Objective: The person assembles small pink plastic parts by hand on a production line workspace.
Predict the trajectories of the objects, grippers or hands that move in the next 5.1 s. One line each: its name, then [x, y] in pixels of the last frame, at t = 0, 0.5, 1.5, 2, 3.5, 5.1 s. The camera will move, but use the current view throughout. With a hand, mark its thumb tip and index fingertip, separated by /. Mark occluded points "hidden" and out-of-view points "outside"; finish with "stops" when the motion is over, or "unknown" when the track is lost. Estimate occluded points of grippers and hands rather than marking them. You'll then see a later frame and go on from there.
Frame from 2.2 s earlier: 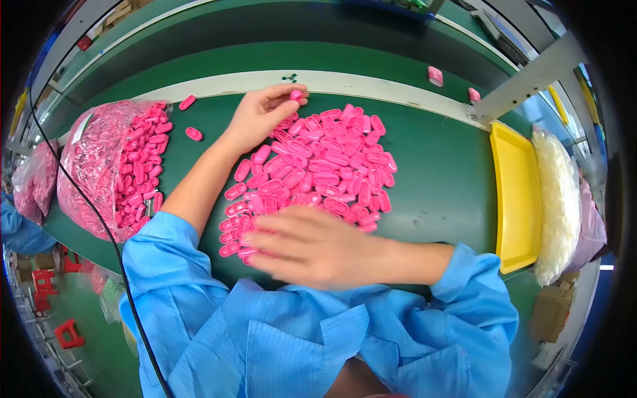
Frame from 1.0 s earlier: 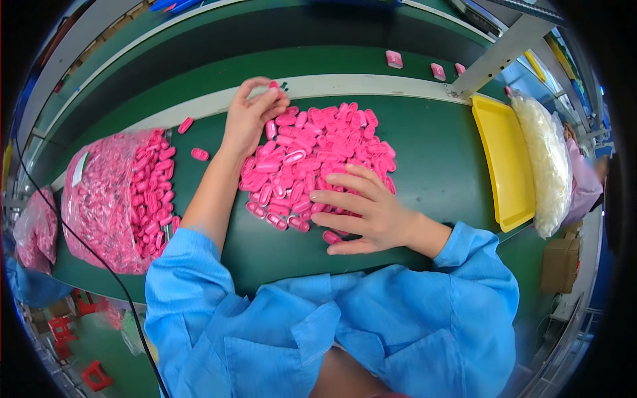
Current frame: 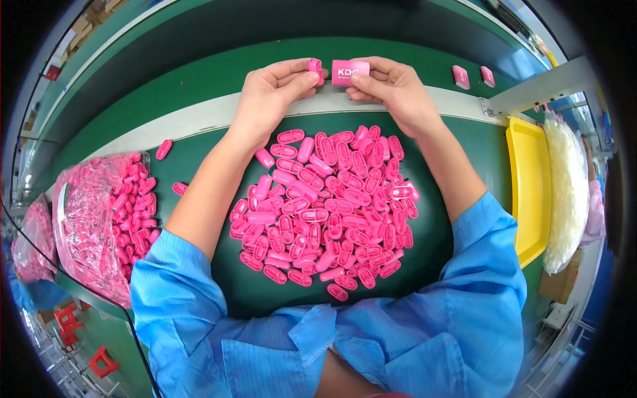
pink KDC shell: [350, 73] [340, 81] [334, 85] [333, 84] [227, 79] [227, 79]
pink KDC shell: [461, 77] [461, 77] [461, 77] [461, 77] [405, 91] [341, 64]
left hand: [315, 76]/[316, 66] [324, 86]/[319, 71] [322, 87]/[322, 66] [325, 92]/[326, 70] [367, 84]/[369, 73] [324, 64]/[321, 58]
right hand: [354, 77]/[346, 69] [348, 87]/[345, 70] [347, 88]/[347, 70] [348, 85]/[340, 78] [415, 94]/[405, 84] [391, 69]/[395, 55]

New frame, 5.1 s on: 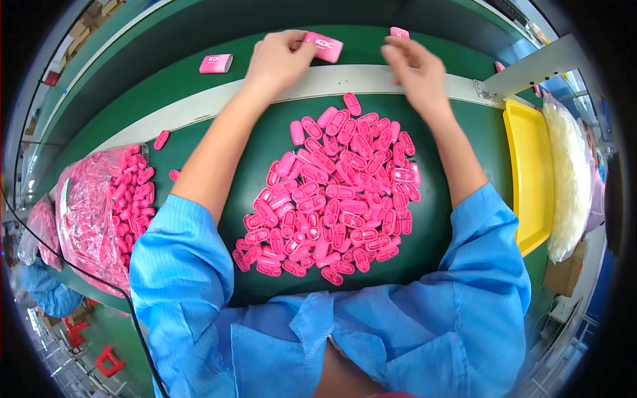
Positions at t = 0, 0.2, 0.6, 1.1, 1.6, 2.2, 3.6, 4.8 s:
pink KDC shell: [323, 47] [292, 50] stops
pink KDC shell: [399, 34] [396, 41] [383, 54] [361, 72] [358, 75] [354, 76] [198, 72] [198, 72]
pink KDC shell: [500, 68] [500, 68] [500, 68] [500, 68] [500, 68] [500, 68] [457, 53] [370, 66]
pink oval cap: [352, 103] [352, 103] [337, 85] [337, 71] [337, 69] hidden hidden hidden
pink oval cap: hidden hidden hidden hidden hidden hidden [352, 103] [334, 64]
left hand: [313, 52]/[311, 47] [316, 54]/[336, 39] [339, 94]/[351, 80] [336, 79]/[335, 58] [340, 77]/[338, 62] [337, 83]/[341, 62] [328, 83]/[328, 76] [332, 65]/[333, 53]
right hand: [379, 54]/[384, 40] [403, 34]/[410, 23] [388, 57]/[392, 41] [365, 79]/[357, 66] [364, 80]/[359, 66] [363, 85]/[360, 68] [455, 50]/[463, 42] [369, 72]/[364, 60]

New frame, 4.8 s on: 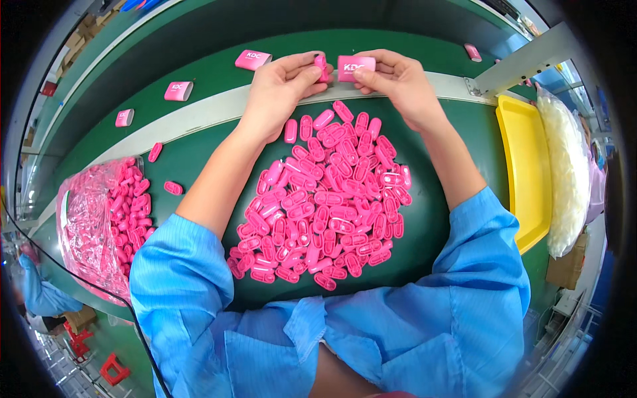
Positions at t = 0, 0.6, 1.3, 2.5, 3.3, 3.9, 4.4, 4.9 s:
pink KDC shell: [356, 69] [342, 75] [339, 78] [155, 102] stops
pink KDC shell: [473, 53] [473, 53] [473, 53] [417, 38] [351, 83] [346, 82] [345, 76] [300, 48]
pink KDC shell: hidden [474, 57] [474, 57] [474, 57] [474, 57] [474, 57] [474, 57] [438, 42]
pink oval cap: [343, 111] [343, 111] [343, 111] [357, 104] [330, 79] hidden hidden hidden
left hand: [319, 68]/[320, 56] [327, 79]/[324, 64] [327, 86]/[326, 65] [361, 103]/[346, 95] [331, 85]/[329, 71] [335, 86]/[330, 68] [335, 80]/[331, 65] [324, 90]/[320, 71]
right hand: [357, 74]/[352, 61] [348, 80]/[342, 67] [348, 83]/[346, 69] [416, 40]/[419, 32] [357, 88]/[351, 71] [356, 91]/[353, 71] [351, 84]/[353, 62] [422, 42]/[423, 38]

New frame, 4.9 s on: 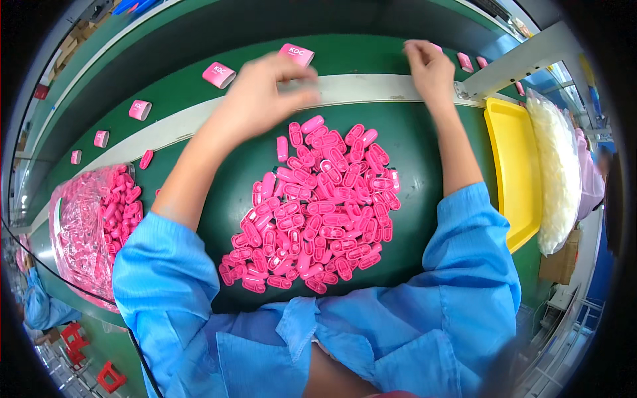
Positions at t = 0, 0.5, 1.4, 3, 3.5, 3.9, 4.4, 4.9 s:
pink KDC shell: [426, 47] [360, 62] [331, 94] [273, 69] stops
pink KDC shell: [465, 62] [465, 62] [465, 62] [380, 51] [336, 94] [324, 99] [321, 62] [266, 70]
pink KDC shell: [483, 62] [483, 62] [483, 62] [483, 62] [483, 62] [483, 62] [483, 62] [420, 41]
pink oval cap: [313, 124] [325, 98] [318, 85] hidden hidden hidden hidden hidden
pink oval cap: hidden hidden [323, 124] [323, 124] [323, 124] [323, 124] [323, 124] [341, 122]
left hand: [311, 97]/[307, 78] [320, 110]/[318, 95] [319, 97]/[314, 80] [315, 101]/[316, 86] [317, 92]/[313, 77] [318, 101]/[313, 82] [315, 54]/[308, 47] [337, 124]/[341, 113]
right hand: [410, 47]/[411, 42] [374, 58]/[367, 51] [347, 98]/[340, 80] [387, 53]/[386, 42] [342, 94]/[335, 79] [340, 101]/[337, 82] [369, 62]/[370, 57] [419, 42]/[426, 30]

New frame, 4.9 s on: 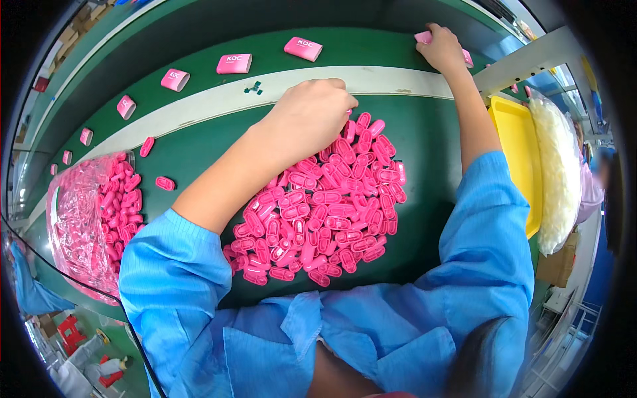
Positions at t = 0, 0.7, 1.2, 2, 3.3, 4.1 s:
pink KDC shell: [424, 38] [350, 79] [348, 79] [197, 79] stops
pink KDC shell: [467, 59] [467, 59] [467, 59] [467, 59] [347, 81] [356, 46]
pink oval cap: [348, 111] [328, 74] hidden hidden hidden hidden
pink oval cap: hidden [316, 129] [316, 129] [316, 129] [326, 76] hidden
left hand: [342, 116]/[346, 105] [330, 77]/[331, 63] [331, 83]/[329, 64] [308, 53]/[305, 39] [329, 84]/[324, 67] [340, 49]/[343, 46]
right hand: [422, 38]/[429, 27] [355, 80]/[350, 71] [356, 84]/[353, 70] [401, 49]/[401, 46] [353, 83]/[346, 70] [362, 50]/[359, 42]

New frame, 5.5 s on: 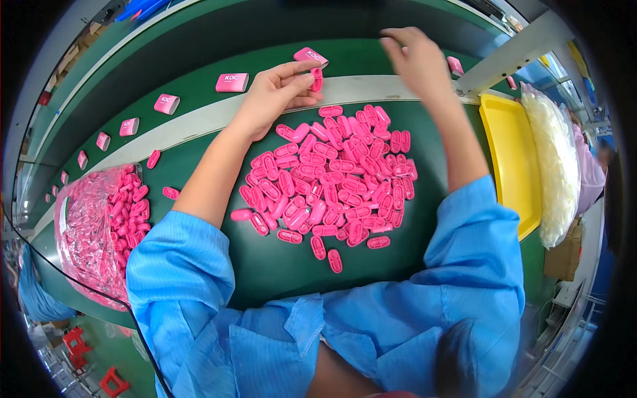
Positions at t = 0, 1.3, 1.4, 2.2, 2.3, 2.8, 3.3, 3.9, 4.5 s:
pink KDC shell: [405, 50] [334, 82] [334, 82] [332, 81] [329, 81] [317, 108] [319, 134] [298, 61] [283, 62]
pink KDC shell: [455, 66] [455, 66] [455, 66] [455, 66] [455, 66] [455, 66] [455, 66] [388, 56] [332, 81]
pink oval cap: hidden hidden hidden hidden hidden hidden hidden [329, 111] [310, 79]
left hand: [314, 81]/[318, 69] [323, 89]/[322, 77] [324, 91]/[322, 78] [320, 92]/[314, 73] [319, 89]/[314, 68] [290, 53]/[311, 53] [319, 66]/[343, 76] [294, 51]/[291, 40] [310, 89]/[314, 80]
right hand: [388, 41]/[388, 30] [344, 88]/[340, 73] [344, 89]/[340, 73] [339, 88]/[338, 73] [337, 89]/[338, 72] [331, 103]/[323, 95] [317, 143]/[309, 134] [396, 46]/[399, 38] [340, 82]/[335, 72]

